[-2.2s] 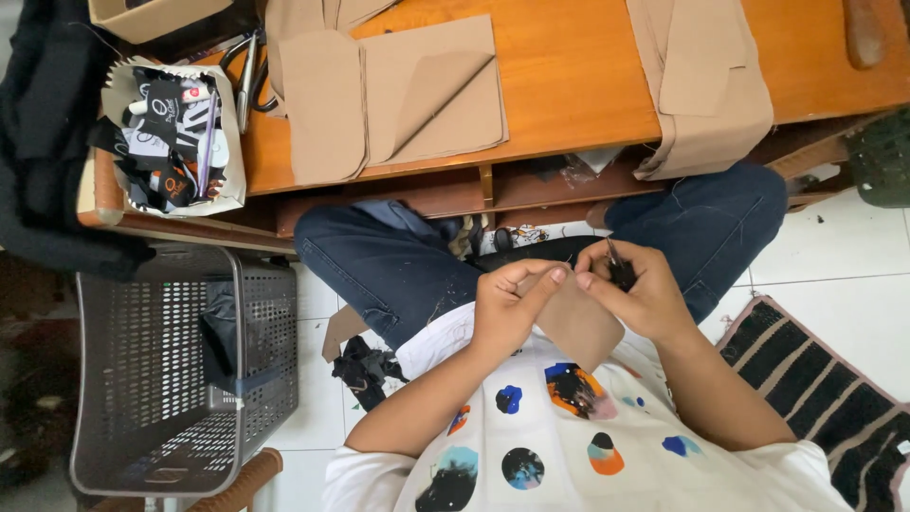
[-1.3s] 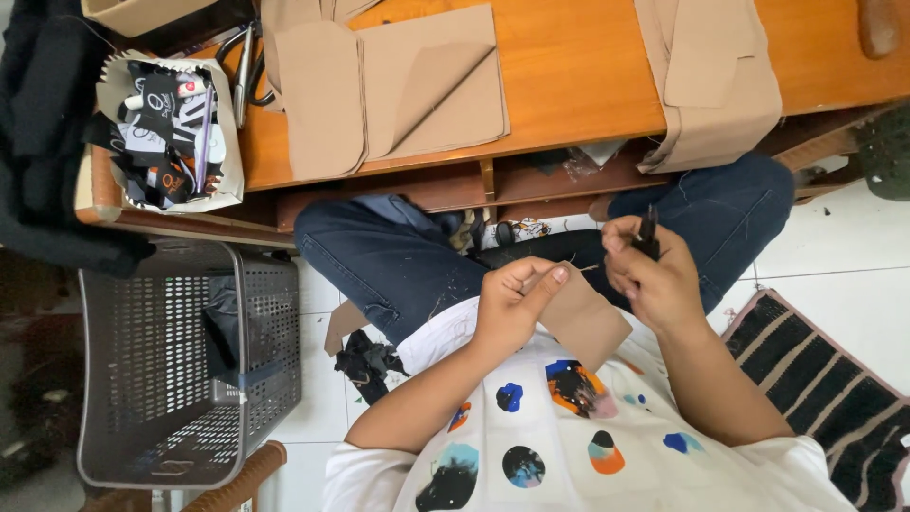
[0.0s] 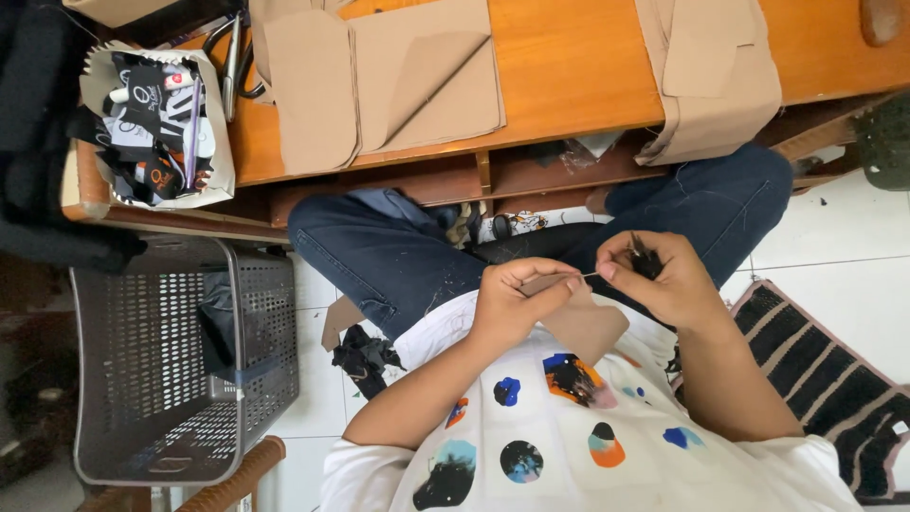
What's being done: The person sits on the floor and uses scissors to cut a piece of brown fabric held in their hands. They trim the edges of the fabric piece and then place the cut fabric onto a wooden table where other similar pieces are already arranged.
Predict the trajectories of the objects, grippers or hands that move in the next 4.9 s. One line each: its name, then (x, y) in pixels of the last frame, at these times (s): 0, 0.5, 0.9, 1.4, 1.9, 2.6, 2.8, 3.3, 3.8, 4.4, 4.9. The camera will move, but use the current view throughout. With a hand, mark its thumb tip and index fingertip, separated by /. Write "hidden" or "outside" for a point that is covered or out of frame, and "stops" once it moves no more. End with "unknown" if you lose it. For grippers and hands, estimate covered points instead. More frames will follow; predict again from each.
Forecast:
black thread snips: (644, 259) (627, 271) (623, 271) (631, 266) (647, 265) (640, 261) (603, 274) (589, 290) (625, 265) (602, 276) (725, 41)
curved brown fabric piece: (583, 319) (575, 319) (575, 318) (571, 317) (575, 312) (571, 301) (573, 305) (567, 306) (572, 321) (564, 305) (559, 302)
left hand: (575, 282)/(576, 268) (580, 296)/(581, 273) (583, 298)/(584, 271) (577, 296)/(580, 270) (575, 276)/(573, 263) (565, 257)/(573, 252) (574, 287)/(560, 257) (574, 274)/(561, 252) (582, 294)/(577, 278) (561, 269)/(553, 267) (570, 278)/(566, 282)
right hand: (597, 265)/(595, 267) (584, 292)/(580, 287) (581, 297)/(580, 290) (598, 280)/(595, 283) (602, 274)/(599, 267) (658, 233)/(610, 255) (609, 262)/(593, 291) (592, 278)/(589, 316) (637, 242)/(605, 269) (608, 261)/(588, 290) (686, 53)/(737, 50)

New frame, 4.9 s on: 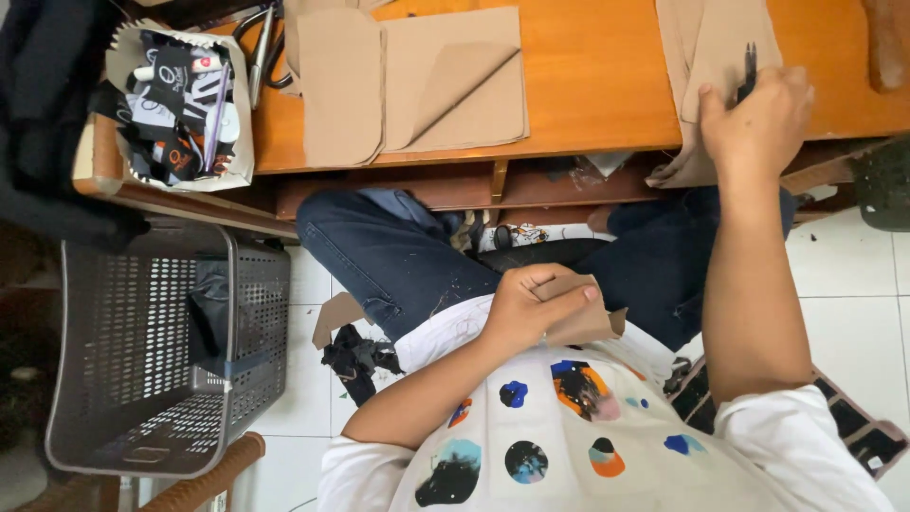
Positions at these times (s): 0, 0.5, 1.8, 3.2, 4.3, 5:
black thread snips: (746, 77) (781, 71) (621, 136) (614, 241) (825, 93) (748, 41)
curved brown fabric piece: (580, 313) (572, 318) (571, 320) (575, 324) (574, 313) (556, 310)
tapered brown fabric strip: (718, 46) (723, 26) (571, 71) (566, 78) (745, 33) (714, 47)
left hand: (592, 290)/(587, 294) (585, 293)/(580, 299) (585, 296)/(580, 298) (586, 301)/(591, 285) (590, 287)/(592, 292) (573, 289)/(573, 287)
right hand: (709, 85)/(758, 87) (743, 86)/(761, 93) (581, 152)/(599, 144) (590, 237)/(592, 265) (827, 93)/(834, 114) (720, 48)/(723, 51)

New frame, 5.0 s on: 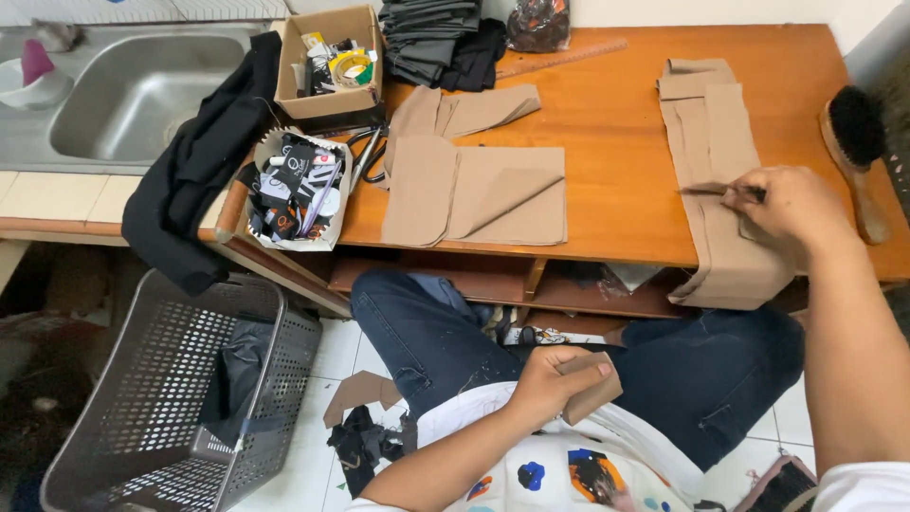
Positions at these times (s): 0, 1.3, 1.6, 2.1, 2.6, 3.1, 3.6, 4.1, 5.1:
black thread snips: (751, 193) (559, 214) (659, 301) (643, 395) (636, 386) (621, 391) (609, 399) stops
curved brown fabric piece: (591, 387) (584, 395) (577, 384) (566, 395) (563, 381) (577, 371) (577, 378) (578, 376) (575, 384)
tapered brown fabric strip: (722, 193) (779, 195) stops
left hand: (607, 368)/(607, 368) (600, 376)/(600, 375) (592, 368)/(587, 365) (587, 385)/(580, 355) (574, 352)/(571, 366) (585, 356)/(579, 368) (582, 357)/(578, 350) (579, 355)/(576, 346) (578, 357)/(576, 375)
right hand: (728, 196)/(732, 199) (540, 220)/(542, 230) (637, 295)/(641, 320) (574, 402)/(628, 419) (604, 372)/(618, 401) (639, 377)/(603, 387) (620, 374)/(585, 408) (616, 373)/(582, 410) (611, 374)/(585, 410)

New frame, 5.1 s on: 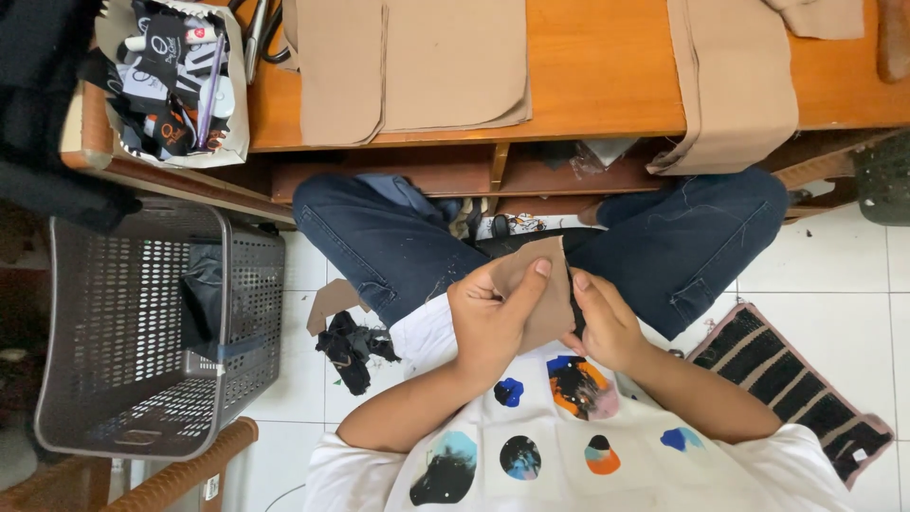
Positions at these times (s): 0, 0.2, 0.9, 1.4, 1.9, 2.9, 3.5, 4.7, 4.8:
left hand: (543, 264)/(541, 283) (546, 267)/(544, 285) (545, 268)/(543, 278) (548, 270)/(546, 275) (552, 270)/(549, 278) (555, 256)/(543, 239) (559, 258)/(547, 246) stops

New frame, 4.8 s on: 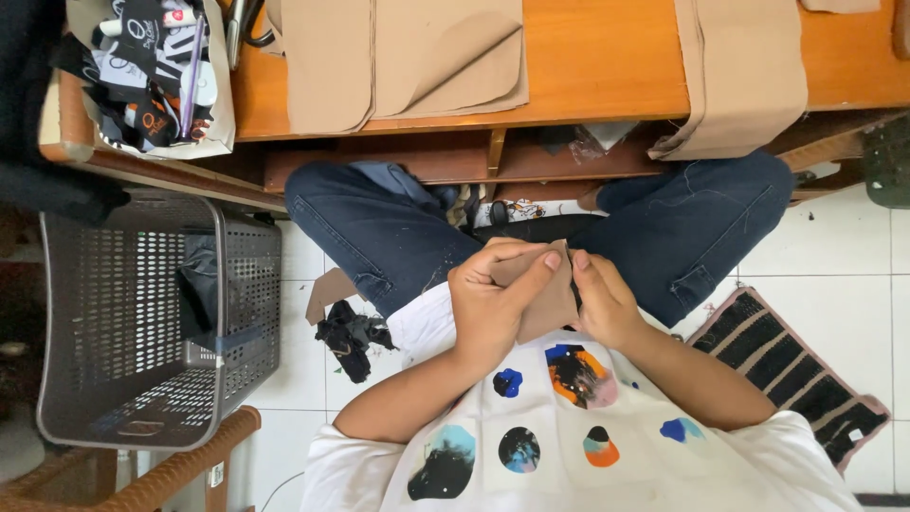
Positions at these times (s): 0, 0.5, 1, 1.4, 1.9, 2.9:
black thread snips: (573, 282) (573, 280) (574, 280) (584, 252) (589, 235) (689, 212)
curved brown fabric piece: (542, 292) (544, 290) (543, 291) (530, 269) (478, 221) (535, 207)
left hand: (560, 254)/(547, 243) (561, 258)/(548, 245) (564, 262)/(548, 249) (539, 240)/(530, 230) (387, 162)/(400, 143) (433, 202)/(417, 191)
right hand: (581, 249)/(565, 309) (585, 249)/(567, 310) (585, 248)/(569, 306) (623, 257)/(571, 261) (540, 264)/(582, 259) (614, 222)/(664, 234)

